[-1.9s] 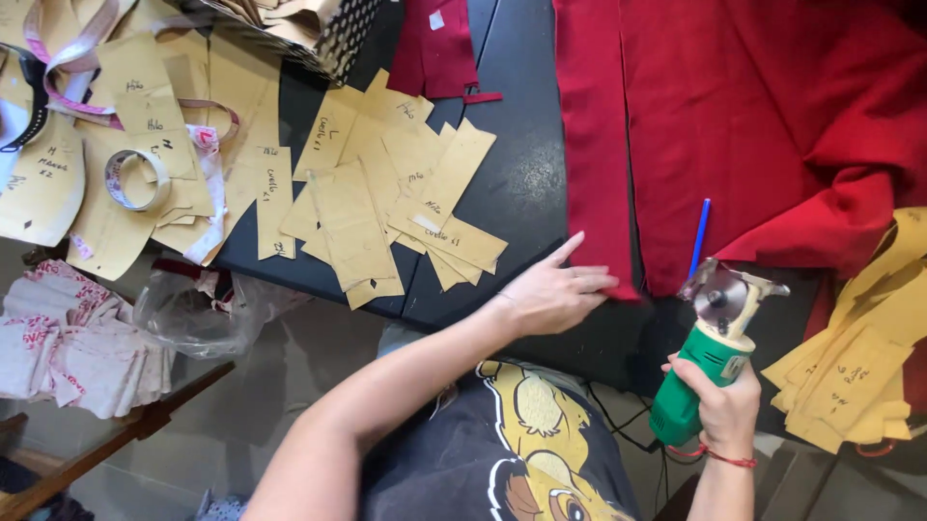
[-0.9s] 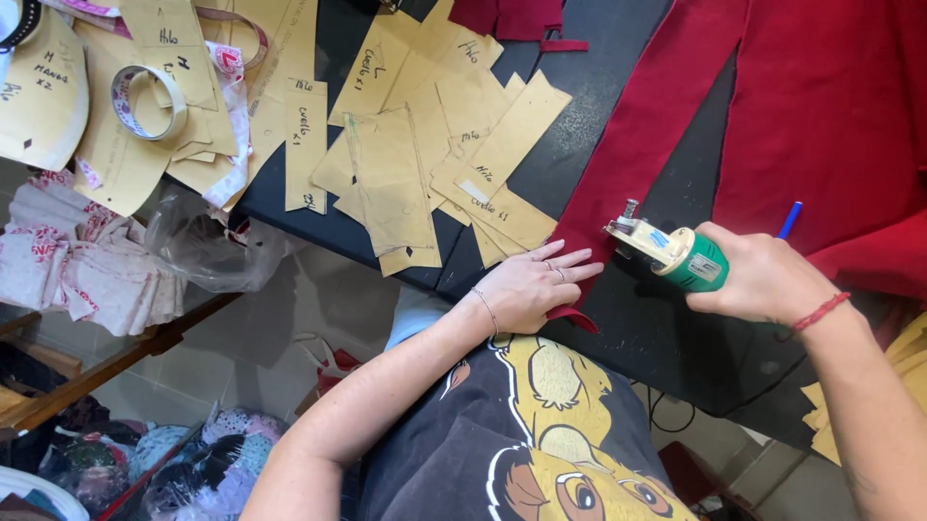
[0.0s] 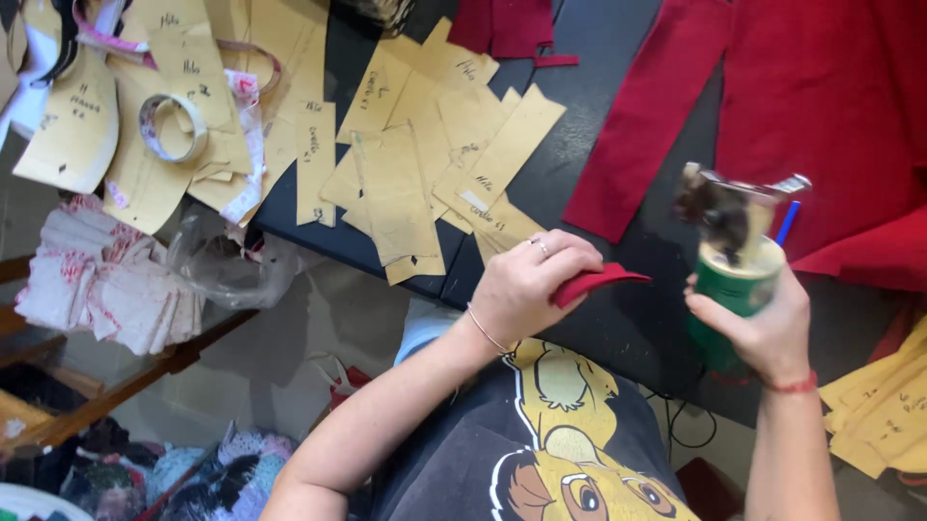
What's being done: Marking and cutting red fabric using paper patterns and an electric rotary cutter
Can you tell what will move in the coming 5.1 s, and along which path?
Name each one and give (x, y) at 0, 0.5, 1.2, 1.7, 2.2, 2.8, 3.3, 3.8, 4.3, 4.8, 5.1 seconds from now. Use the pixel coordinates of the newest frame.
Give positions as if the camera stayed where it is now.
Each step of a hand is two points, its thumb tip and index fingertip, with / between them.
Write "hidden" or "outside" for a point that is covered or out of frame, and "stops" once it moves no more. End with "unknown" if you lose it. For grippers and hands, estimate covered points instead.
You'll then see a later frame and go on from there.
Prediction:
green electric rotary cutter: (736, 275) (759, 386) (771, 350) (760, 313) (733, 319) (708, 352) stops
long red fabric strip: (647, 116) (647, 116) (647, 116) (647, 116) (636, 123) (636, 144) (630, 155) stops
short red fabric rectangle: (598, 281) (610, 289) (632, 288) outside outside stops
blue pen: (786, 224) (786, 224) (786, 224) (786, 224) (786, 224) (781, 246) (757, 260) (768, 260) (836, 259) (825, 271) (738, 258)
folded red fabric piece with label: (510, 26) (510, 26) (510, 26) (510, 26) (510, 26) (510, 26) outside outside (632, 25) (593, 3) (593, 3)
left hand: (592, 271)/(597, 265) (612, 309)/(610, 313) (620, 303)/(616, 283) outside (662, 25)/(658, 0) (659, 105)/(655, 101) outside outside outside (510, 135)/(513, 134) (271, 193)/(256, 158)
right hand: (688, 304)/(724, 250) (705, 389)/(740, 369) (689, 357)/(760, 348) (675, 329)/(739, 321) (653, 342)/(723, 324) (760, 257)/(796, 269) (744, 262)/(752, 270) (748, 268)/(758, 272) (804, 267)/(820, 271) (805, 264)/(824, 271) (706, 234)/(742, 240)

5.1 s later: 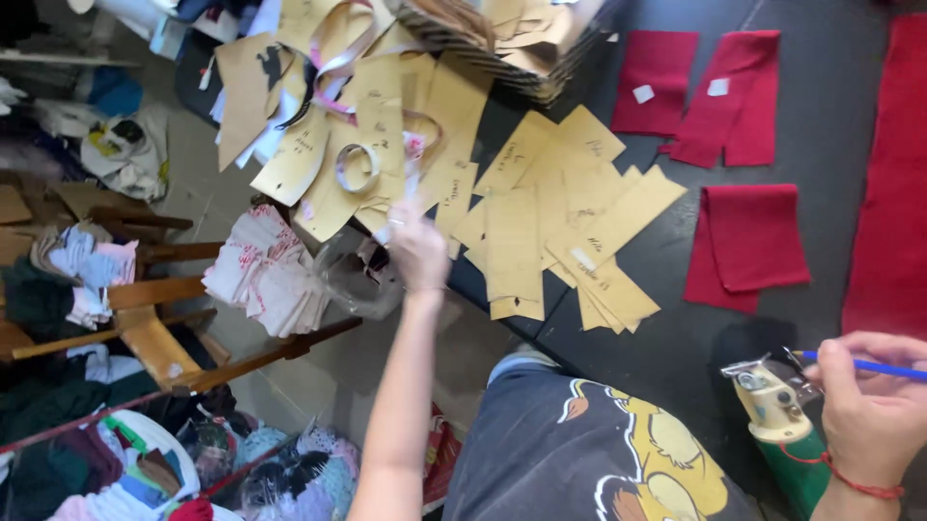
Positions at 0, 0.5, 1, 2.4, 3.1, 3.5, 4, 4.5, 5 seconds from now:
long red fabric strip: (747, 243) (747, 243) (747, 243) (747, 243) (747, 243) (723, 251) (783, 212) (693, 13) (693, 13)
blue pen: (866, 365) (905, 465) outside (790, 447) (795, 251) (737, 232) (883, 336) (924, 402) outside
roll of tape: (358, 168) (594, 309) (733, 407) (701, 339) (531, 195) (524, 203) stops
large red fabric sheet: (895, 181) (895, 181) (895, 181) (895, 181) (895, 181) (895, 181) (895, 181) (895, 181) outside
left hand: (420, 227)/(416, 199) (557, 291)/(557, 295) (732, 423)/(710, 421) (745, 369)/(736, 357) (563, 208)/(579, 176) (696, 213)/(698, 197) (779, 180)/(769, 168) (685, 85)/(682, 34) (924, 216)/(861, 167)
right hand: (832, 336)/(877, 350) (753, 358)/(782, 395) (766, 376)/(786, 438) (755, 356)/(753, 359) (771, 240)/(777, 233) (749, 236)/(774, 213) (841, 305)/(829, 292) (898, 377)/(913, 382) outside

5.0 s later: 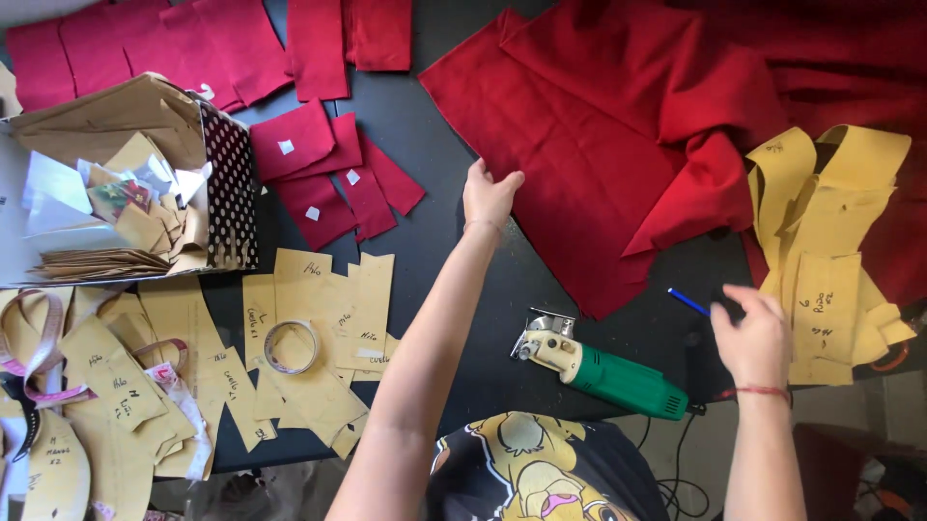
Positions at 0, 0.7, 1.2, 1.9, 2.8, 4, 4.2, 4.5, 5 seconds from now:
blue pen: (692, 304) (684, 294) (684, 294) (684, 294) (684, 294) (647, 307) (641, 309) (568, 322) (448, 365)
large red fabric sheet: (616, 145) (608, 148) (574, 145) (554, 115) (579, 138) (495, 182) stops
left hand: (520, 174)/(480, 161) (491, 195)/(475, 174) (463, 175)/(471, 146) (398, 82)/(398, 55) (577, 293)/(583, 292) (364, 388)/(369, 391) (357, 401)/(363, 406) (350, 410)/(349, 407) (283, 446)/(283, 444)
right hand: (718, 308)/(722, 291) (736, 259)/(745, 262) (629, 102)/(609, 99) (604, 1)/outside (679, 302)/(667, 266) unknown

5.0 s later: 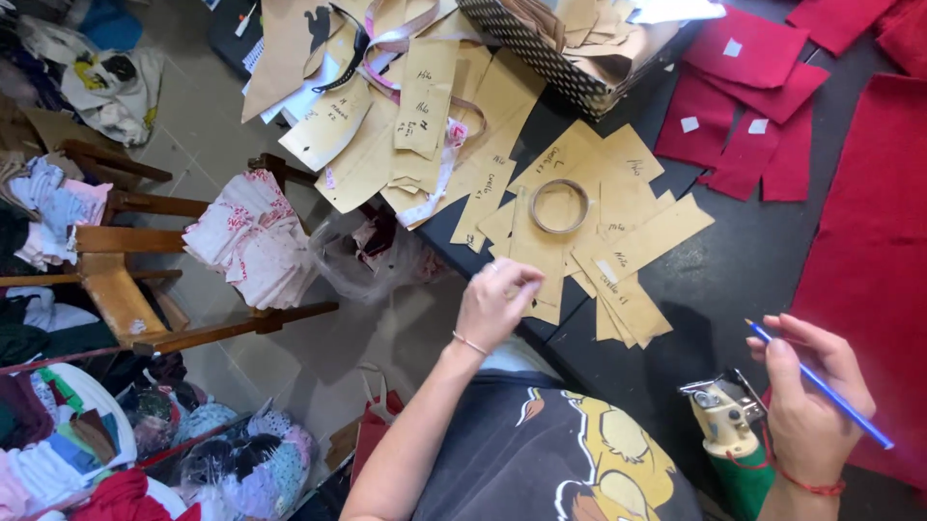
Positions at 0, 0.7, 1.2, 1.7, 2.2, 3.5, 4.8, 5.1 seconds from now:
blue pen: (818, 384) (698, 315) (580, 242) (630, 283) (634, 290) (875, 248) (621, 296) (653, 290)
roll of tape: (558, 207) (558, 207) (561, 207) (615, 253) (612, 256) (639, 254) (615, 252) (620, 263)
long paper pattern marked 2XL: (618, 166) (618, 166) (618, 166) (622, 173) (636, 168) (877, 188) (871, 214) (871, 214)
short paper pattern with diamond cutout: (539, 253) (539, 253) (539, 253) (539, 253) (539, 253) (539, 253) (550, 235) (554, 209)
small paper pattern strip: (558, 159) (558, 159) (558, 159) (529, 189) (527, 176) (562, 153) stops
narrow paper collar pattern: (484, 203) (484, 203) (497, 171) (479, 200) stops
left hand: (536, 282)/(538, 281) (421, 138)/(390, 114) (518, 208)/(524, 181) (597, 188)/(602, 136) (632, 155)/(626, 147) (641, 263)/(643, 240) (547, 273)/(526, 198) (536, 233)/(528, 206)
right hand: (778, 342)/(787, 324) (665, 273)/(668, 259) (556, 248)/(559, 218) (593, 275)/(608, 270) (597, 282)/(612, 269) (875, 258)/(914, 236) (604, 290)/(610, 265) (633, 281)/(629, 270)

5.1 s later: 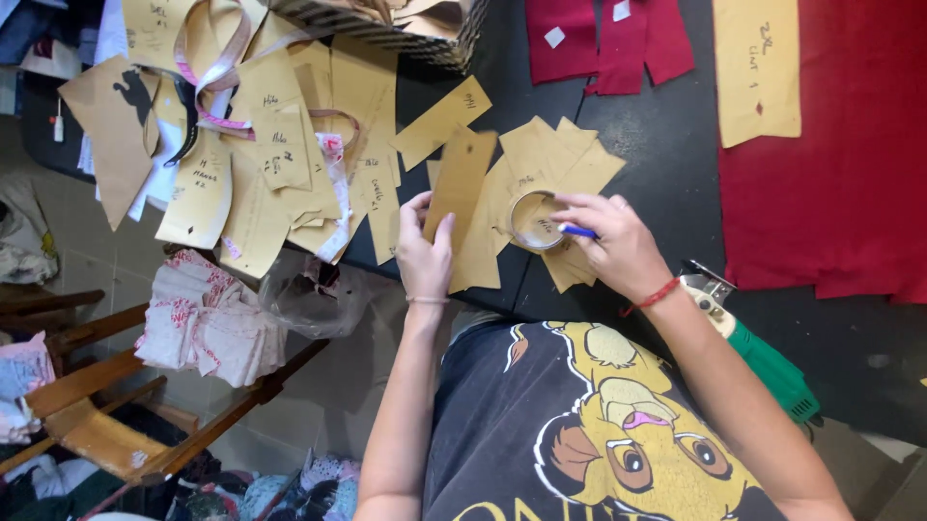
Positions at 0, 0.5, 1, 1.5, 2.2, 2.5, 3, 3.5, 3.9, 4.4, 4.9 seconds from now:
blue pen: (582, 232) (822, 208) (819, 214) (817, 221) (781, 214) (789, 241) (889, 233) (738, 214) outside (832, 260) (925, 234)
short paper pattern with diamond cutout: (458, 188) (766, 202) (774, 211) (779, 211) (820, 194) (820, 194) (820, 194) (820, 194) (820, 194) (791, 205) (784, 209)
plain paper pattern with diamond cutout: (478, 260) (478, 260) (472, 220) (466, 220) (700, 199) (719, 214) (807, 215) (519, 205) (483, 210) (468, 206) (468, 206)
left hand: (452, 219)/(432, 195) (494, 228)/(462, 192) (452, 228)/(424, 200) (449, 227)/(423, 201) (678, 203)/(663, 177) (705, 235)/(682, 190) (579, 219)/(578, 210) (511, 204)/(493, 189) (487, 204)/(475, 164) (735, 221)/(764, 203) (750, 234)/(771, 193)
right hand: (560, 230)/(552, 221) (777, 224)/(803, 196) (787, 228)/(807, 208) (785, 232)/(805, 207) (759, 219)/(750, 206) (752, 244)/(767, 225) (834, 239)/(851, 227) (710, 217)/(703, 210) (911, 241)/(909, 238) (762, 264)/(799, 225) (921, 208)/(907, 193)

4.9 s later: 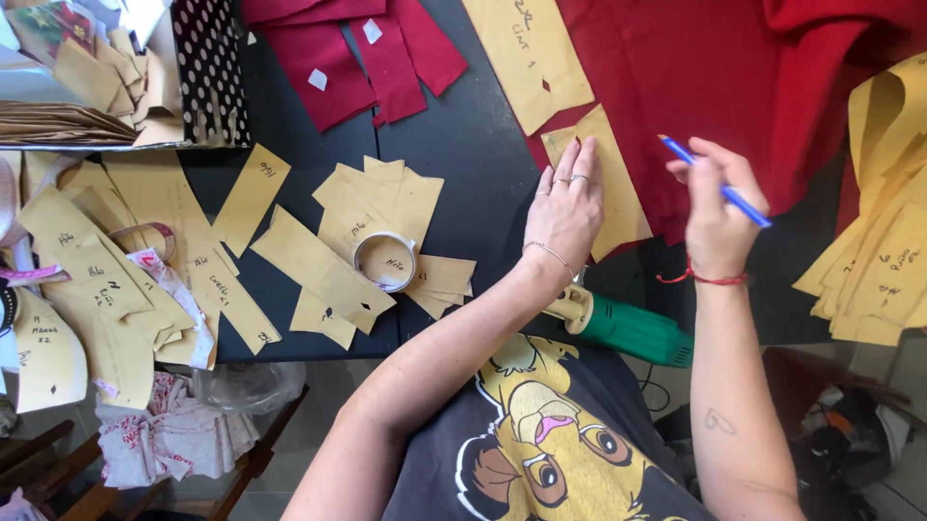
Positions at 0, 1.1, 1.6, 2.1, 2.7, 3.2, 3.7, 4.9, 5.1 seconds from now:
blue pen: (714, 181) (710, 285) (597, 181) (630, 258) (663, 152) (633, 123) outside (612, 120) (624, 128)
long paper pattern marked 2XL: (529, 46) (529, 46) (529, 46) (529, 46) (529, 46) (529, 46) (508, 7) outside outside
left hand: (593, 204)/(596, 160) (618, 246)/(608, 139) (557, 139)/(559, 150) (560, 136)/(559, 153) (567, 186)/(574, 152) (557, 174)/(566, 147) (546, 36)/outside (559, 68)/outside (559, 63)/outside
right hand: (701, 159)/(692, 142) (696, 261)/(692, 251) (571, 172)/(560, 163) (602, 242)/(590, 239) (624, 142)/(630, 129) (595, 109)/(599, 104) outside (605, 115)/(595, 94) (625, 125)/(613, 105)

